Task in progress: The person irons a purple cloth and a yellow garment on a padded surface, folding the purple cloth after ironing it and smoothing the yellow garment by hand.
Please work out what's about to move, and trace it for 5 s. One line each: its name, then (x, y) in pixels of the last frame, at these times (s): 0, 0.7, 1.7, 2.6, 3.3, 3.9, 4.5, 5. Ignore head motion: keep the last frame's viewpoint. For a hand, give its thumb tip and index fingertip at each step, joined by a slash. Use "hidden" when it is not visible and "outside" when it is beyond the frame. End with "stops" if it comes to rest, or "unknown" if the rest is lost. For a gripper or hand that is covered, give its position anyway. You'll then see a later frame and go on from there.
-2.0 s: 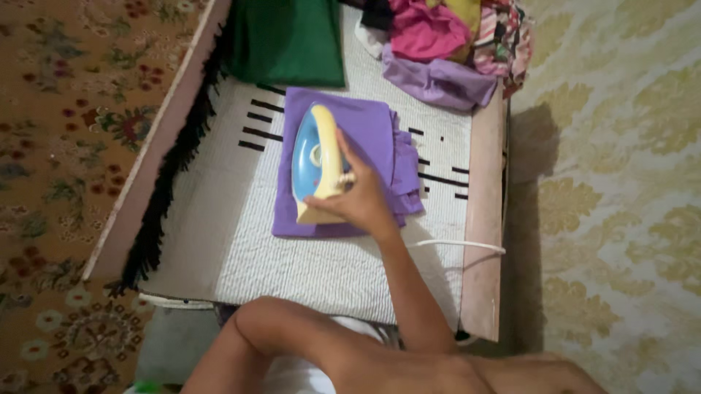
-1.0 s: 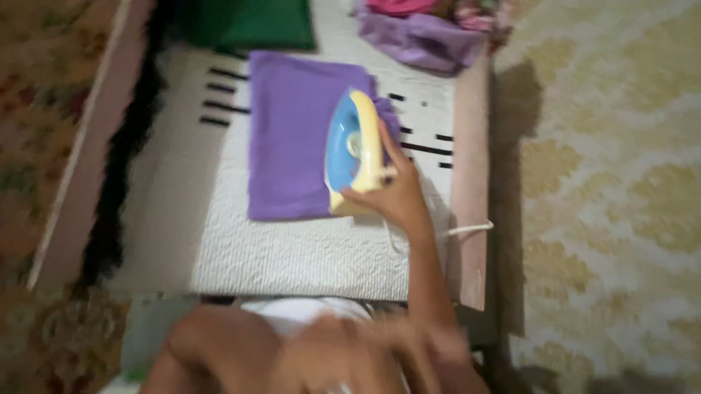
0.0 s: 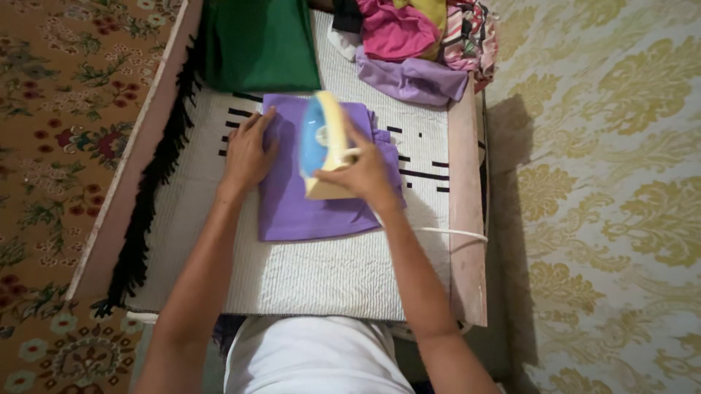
blue and yellow iron: (325, 143) (350, 151) (347, 154) (333, 182) (300, 162) (298, 148) (362, 146) (354, 151)
left hand: (275, 142)/(270, 107) (283, 143)/(274, 115) (279, 143)/(275, 124) (288, 151)/(285, 145) (272, 135)/(270, 116) (270, 132)/(272, 115) (291, 134)/(278, 108) (290, 136)/(277, 109)
right hand: (316, 178)/(343, 111) (338, 178)/(372, 120) (337, 184)/(366, 124) (329, 214)/(352, 164) (294, 199)/(320, 135) (291, 179)/(318, 116) (355, 168)/(390, 117) (345, 178)/(380, 127)

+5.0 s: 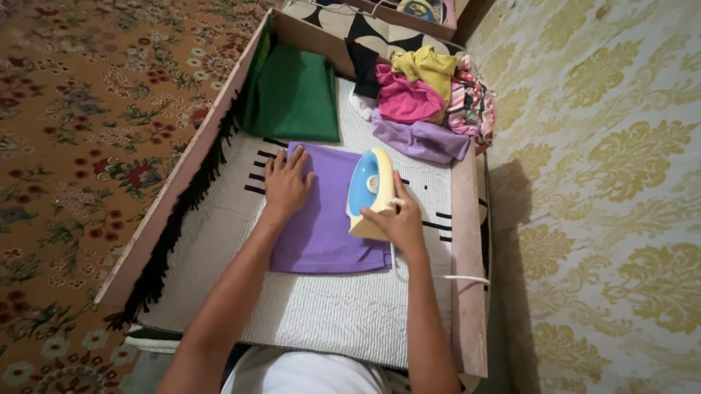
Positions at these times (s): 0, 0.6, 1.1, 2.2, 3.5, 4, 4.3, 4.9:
blue and yellow iron: (371, 192) (361, 201) (335, 197) (382, 198) (424, 214) (451, 154) (457, 160) (465, 157)
folded purple cloth: (333, 209) (333, 209) (333, 209) (333, 209) (341, 204) (345, 206) (343, 206) (345, 225)
left hand: (313, 176)/(304, 152) (313, 177)/(304, 155) (309, 175)/(303, 155) (302, 173)/(298, 148) (317, 168)/(316, 154) (309, 172)/(310, 154) (312, 171)/(312, 157) (327, 192)/(338, 186)
right hand: (362, 215)/(396, 172) (357, 226)/(389, 180) (325, 229)/(356, 177) (363, 224)/(398, 174) (436, 234)/(442, 202) (430, 201)/(451, 172) (428, 194)/(448, 181) (387, 205)/(386, 165)

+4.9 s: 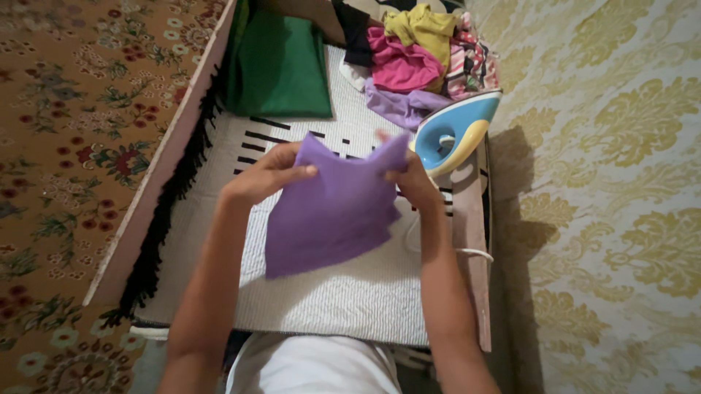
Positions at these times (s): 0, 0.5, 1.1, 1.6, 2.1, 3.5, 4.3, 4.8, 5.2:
blue and yellow iron: (452, 134) (452, 134) (447, 138) (371, 176) (339, 178) (292, 165) (333, 182) (362, 222) (347, 182)
folded purple cloth: (332, 206) (356, 115) (312, 177) stops
left hand: (315, 168)/(327, 161) (296, 139)/(315, 131) (348, 374)/(390, 295) (349, 370)/(380, 332) (320, 174)/(318, 151) (273, 143)/(273, 129) (313, 157)/(305, 130) (325, 175)/(311, 144) (317, 179)/(303, 148)
right hand: (381, 179)/(379, 136) (431, 149)/(429, 141) (426, 160)/(444, 149) (392, 194)/(390, 167) (336, 204)/(366, 154) (289, 189)/(312, 135) (336, 207)/(362, 157) (363, 260)/(391, 204) (351, 203)/(379, 153)

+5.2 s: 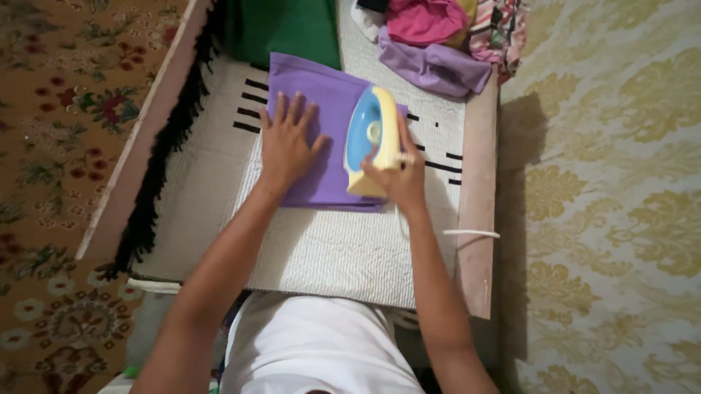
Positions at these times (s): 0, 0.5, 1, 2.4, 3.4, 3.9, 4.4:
blue and yellow iron: (371, 140) (325, 155) (304, 121) (316, 174) (407, 153) (443, 109) (475, 99)
left hand: (327, 137)/(312, 101) (281, 97)/(270, 74) (277, 101)/(268, 77) (276, 104)/(280, 87) (285, 116)/(284, 96) (291, 123)/(269, 90) (294, 120)/(272, 86)
right hand: (363, 164)/(397, 110) (316, 189)/(348, 128) (294, 146)/(320, 86) (310, 219)/(337, 146) (398, 180)/(439, 128) (440, 150)/(448, 127) (433, 133)/(452, 124)

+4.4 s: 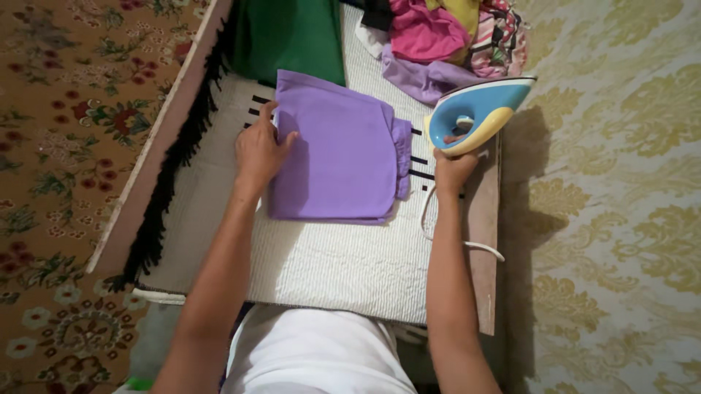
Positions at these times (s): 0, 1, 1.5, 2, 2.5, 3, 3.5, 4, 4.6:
folded purple cloth: (336, 150) (339, 156) (340, 158) (346, 147) (339, 160) (324, 190) (321, 187) (322, 192) (322, 184)
left hand: (295, 136)/(273, 103) (285, 155)/(303, 136) (278, 173)/(308, 165) (308, 163)/(316, 149) (297, 168)/(297, 164) (285, 195)/(270, 184) (275, 202)/(260, 179) (298, 171)/(303, 136) (306, 168)/(284, 148)
right hand: (433, 148)/(451, 138) (307, 228)/(323, 187) (307, 226)/(324, 195) (349, 213)/(355, 182) (393, 198)/(395, 191) (373, 182)/(384, 179) (372, 171)/(381, 170) (348, 167)/(364, 145) (349, 188)/(386, 169)

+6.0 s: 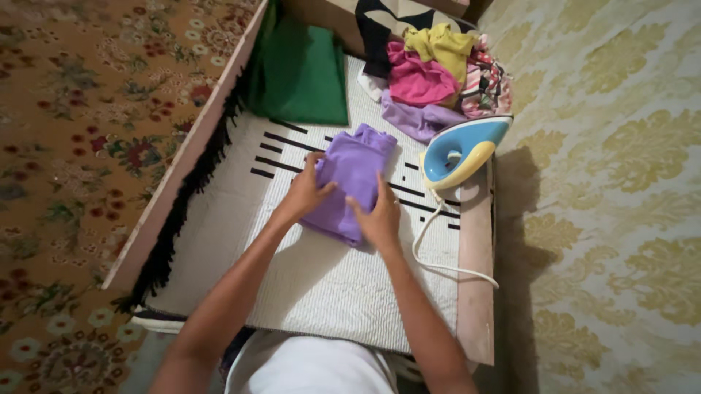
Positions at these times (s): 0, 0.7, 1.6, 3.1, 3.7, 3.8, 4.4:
blue and yellow iron: (462, 152) (462, 152) (369, 204) (366, 178) (381, 187) (379, 199) (364, 188)
folded purple cloth: (348, 184) (351, 163) (344, 182) stops
left hand: (335, 185)/(322, 156) (335, 200)/(329, 160) (331, 195)/(332, 175) (336, 175)/(320, 144) (351, 172)/(351, 147) (349, 169)/(345, 143) (341, 159)/(343, 141)
right hand: (348, 202)/(380, 173) (357, 218)/(370, 193) (377, 201)/(383, 169) (364, 189)/(387, 151) (379, 198)/(404, 160) (378, 210)/(402, 170) (362, 199)/(385, 163)

